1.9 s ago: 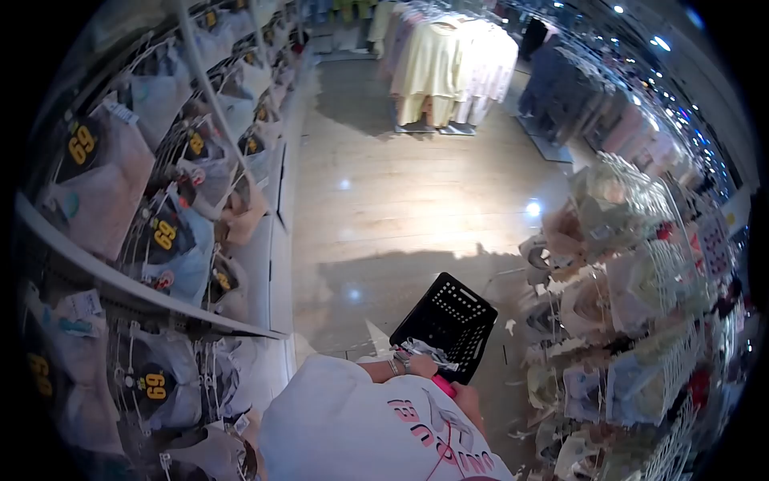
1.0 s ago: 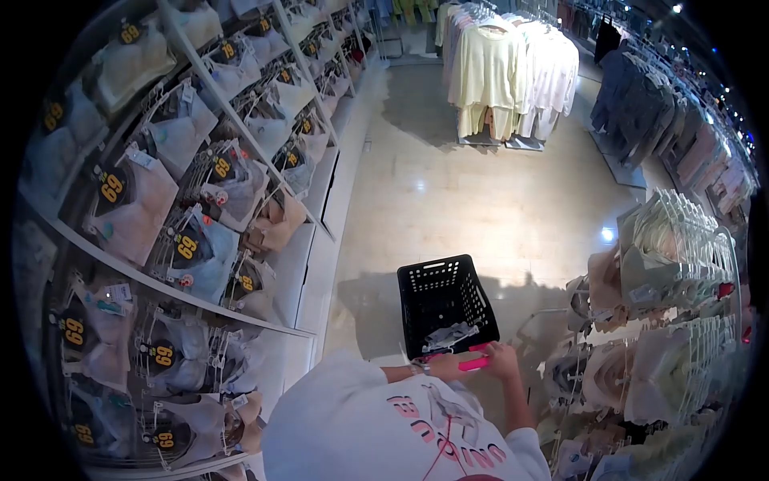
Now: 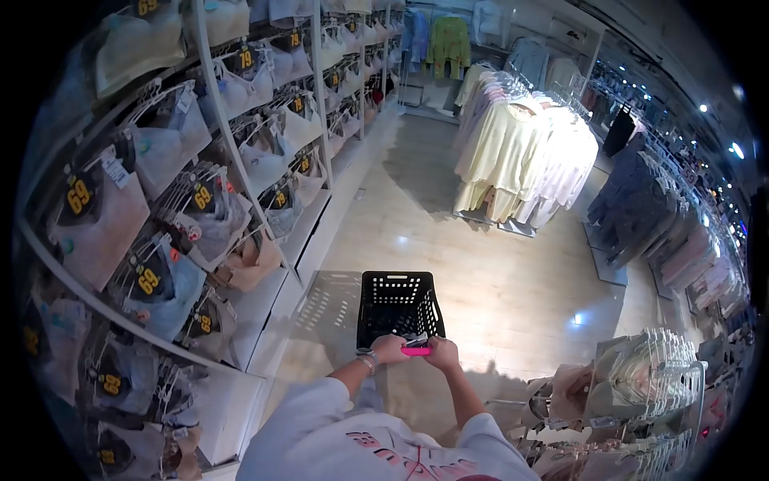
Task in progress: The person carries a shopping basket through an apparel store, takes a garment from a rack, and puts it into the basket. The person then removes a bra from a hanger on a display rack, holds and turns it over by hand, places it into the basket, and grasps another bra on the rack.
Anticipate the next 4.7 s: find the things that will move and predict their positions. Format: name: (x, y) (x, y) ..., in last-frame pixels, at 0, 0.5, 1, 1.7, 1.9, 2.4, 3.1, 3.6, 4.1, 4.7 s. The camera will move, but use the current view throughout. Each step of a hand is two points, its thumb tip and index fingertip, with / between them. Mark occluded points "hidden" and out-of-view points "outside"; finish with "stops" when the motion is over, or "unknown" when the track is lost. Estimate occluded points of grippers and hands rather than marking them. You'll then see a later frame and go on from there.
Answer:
black shopping basket with pink handle: (400, 311) (395, 265) (410, 250) (436, 185) (435, 173) (416, 149) (408, 128) (416, 114) (410, 102) (404, 94)
left hand: (411, 357)/(403, 351) (400, 326)/(394, 320) (393, 328)/(389, 327) (419, 228)/(414, 226) (419, 208)/(413, 205) (414, 177)/(411, 175) (404, 152)/(401, 150) (402, 135)/(398, 133) (402, 120)/(398, 119) (397, 108)/(396, 107)
right hand: (423, 351)/(431, 347) (415, 324)/(418, 319) (412, 333)/(414, 332) (436, 229)/(437, 221) (435, 209)/(436, 200) (430, 178)/(430, 172) (417, 154)/(418, 148) (416, 135)/(416, 130) (413, 124)/(414, 120) (407, 112)/(410, 108)

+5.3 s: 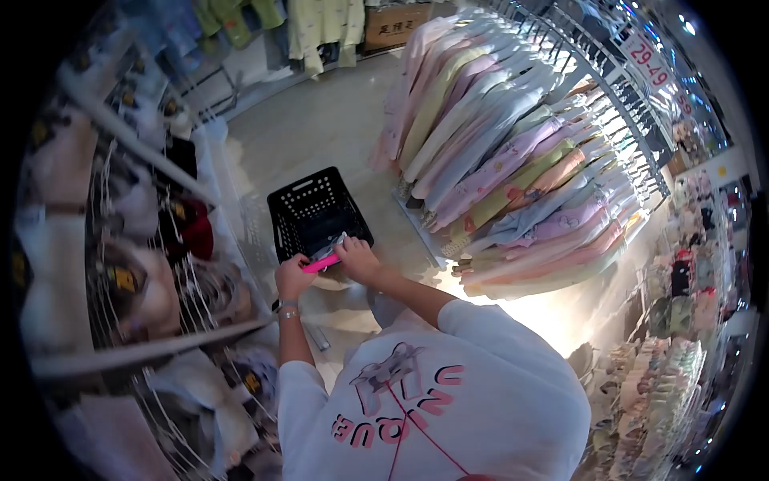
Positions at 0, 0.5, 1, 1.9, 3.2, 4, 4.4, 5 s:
black shopping basket with pink handle: (318, 219) (308, 154) (278, 121) (273, 105) (282, 94) (266, 111) (254, 116) (264, 128)
pink printed pajama top on white hanger: (408, 87) (408, 87) (432, 102) (453, 77) (508, 181) (431, 93) (379, 44) (313, 66)
left hand: (319, 271)/(308, 264) (295, 217)/(288, 211) (277, 177)/(273, 175) (275, 168)/(271, 163) (405, 110)/(425, 122) (260, 135)/(263, 143) (246, 157)/(249, 163) (235, 172)/(239, 177)
right hand: (344, 264)/(338, 246) (318, 211)/(315, 197) (440, 22)/(460, 25) outside (549, 61)/(598, 64) outside outside (331, 24)/(336, 12)

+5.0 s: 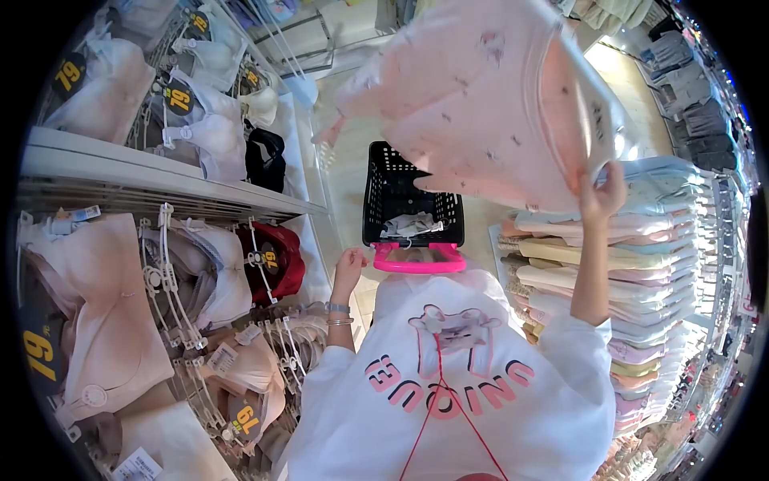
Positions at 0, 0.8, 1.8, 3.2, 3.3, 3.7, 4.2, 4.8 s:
black shopping basket with pink handle: (411, 207) (416, 193) (406, 176) (414, 170) stops
pink printed pajama top on white hanger: (481, 108) (422, 130) (448, 174) (400, 155) (399, 156) (403, 163) (409, 165) (420, 182)
left hand: (360, 249)/(363, 252) (388, 241)/(388, 241) (425, 160)/(436, 161) (401, 239)/(398, 239) stops
right hand: (584, 169)/(600, 155) (472, 187)/(472, 164) (507, 233)/(510, 213) (436, 163)/(432, 158) (430, 166)/(425, 161) (437, 181)/(434, 178) (447, 187)/(445, 185) (439, 191)/(439, 189)

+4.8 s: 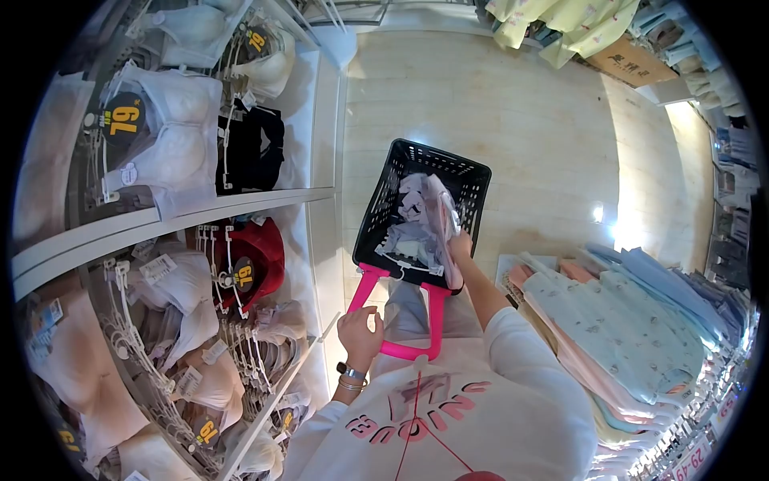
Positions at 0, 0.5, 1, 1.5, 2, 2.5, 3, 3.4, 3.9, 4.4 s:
black shopping basket with pink handle: (421, 216) (420, 216) (434, 214) (440, 215) (453, 221) (442, 232) (437, 256) (430, 283) (456, 347) (451, 391)
pink printed pajama top on white hanger: (435, 216) (464, 212) (460, 216) (464, 214) (498, 228) (487, 251) (454, 297) (438, 328) (443, 383) (426, 417)
left hand: (377, 316)/(375, 312) (376, 318)/(376, 315) (377, 318)/(378, 316) (378, 316)/(380, 316) (390, 300)/(387, 298) (402, 291)/(391, 291) (363, 274)/(349, 266) (359, 289)/(348, 278) (405, 335)/(394, 319) (453, 379)/(446, 366)
right hand: (452, 236)/(454, 230) (491, 240)/(493, 237) (483, 245)/(486, 246) (465, 240)/(480, 230) (415, 318)/(412, 313) (408, 324)/(426, 312) (344, 302)/(361, 300) (336, 308)/(348, 310) (367, 330)/(373, 333) (405, 361)/(402, 358)

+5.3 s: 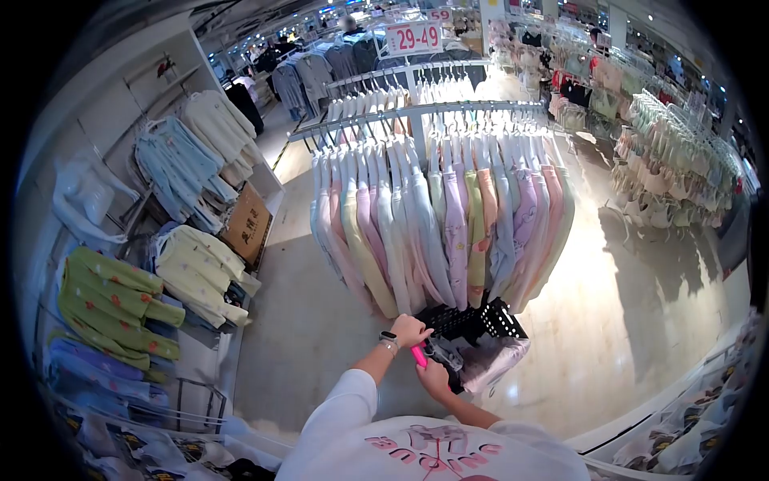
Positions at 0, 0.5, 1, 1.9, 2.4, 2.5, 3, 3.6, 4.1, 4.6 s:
black shopping basket with pink handle: (471, 340) (499, 336) (512, 316) (539, 289) (571, 288) (579, 285) (604, 275) (623, 256) (638, 238) (663, 242)
pink printed pajama top on white hanger: (490, 362) (514, 357) (523, 341) (542, 305) (574, 306) (582, 305) (612, 297) (632, 276) (647, 255) (670, 259)
left hand: (431, 331)/(418, 335) (464, 321)/(450, 322) (489, 305)/(471, 305) (521, 292)/(511, 289) (543, 289)/(540, 280) (551, 285)/(548, 275) (581, 269)/(579, 262) (610, 252)/(605, 253) (636, 239)/(631, 239) (657, 236)/(652, 236)
right hand: (418, 365)/(425, 368) (447, 352)/(453, 355) (469, 329)/(476, 334) (508, 314)/(515, 318) (536, 302)/(541, 306) (544, 299)/(550, 302) (576, 287)/(579, 293) (604, 271)/(608, 277) (629, 257)/(631, 264) (651, 250)/(653, 255)

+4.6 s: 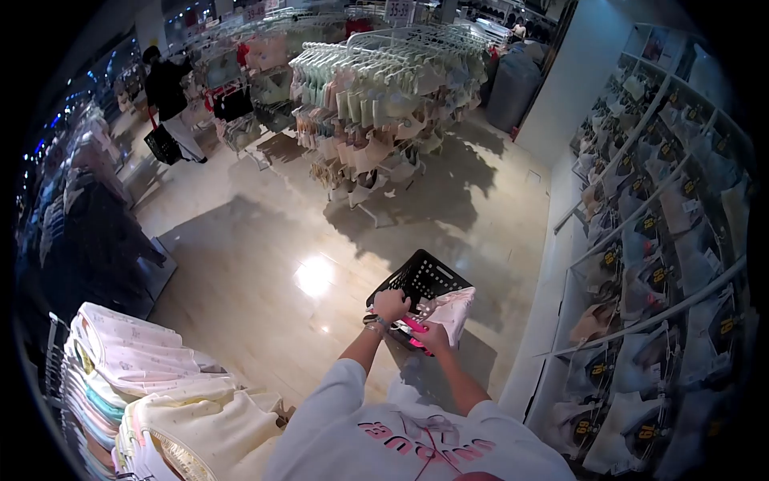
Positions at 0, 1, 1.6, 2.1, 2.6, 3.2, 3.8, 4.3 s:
black shopping basket with pink handle: (423, 297) (473, 217) (471, 204) (483, 200) (505, 178) (514, 152) (513, 135) (524, 134)
pink printed pajama top on white hanger: (449, 315) (491, 228) (486, 208) (500, 205) (522, 187) (526, 158) (522, 141) (532, 140)
left hand: (408, 300)/(400, 302) (460, 233)/(452, 239) (450, 252)/(446, 255) (448, 239)/(442, 241) (474, 192)/(469, 196) (496, 159)/(492, 162) (505, 136)/(502, 139) (513, 135)/(510, 138)
right hand: (410, 334)/(418, 330) (465, 256)/(472, 256) (464, 272)/(464, 270) (462, 251)/(461, 254) (481, 211)/(481, 210) (506, 172)/(509, 172) (509, 148)/(513, 150) (517, 146)/(521, 148)

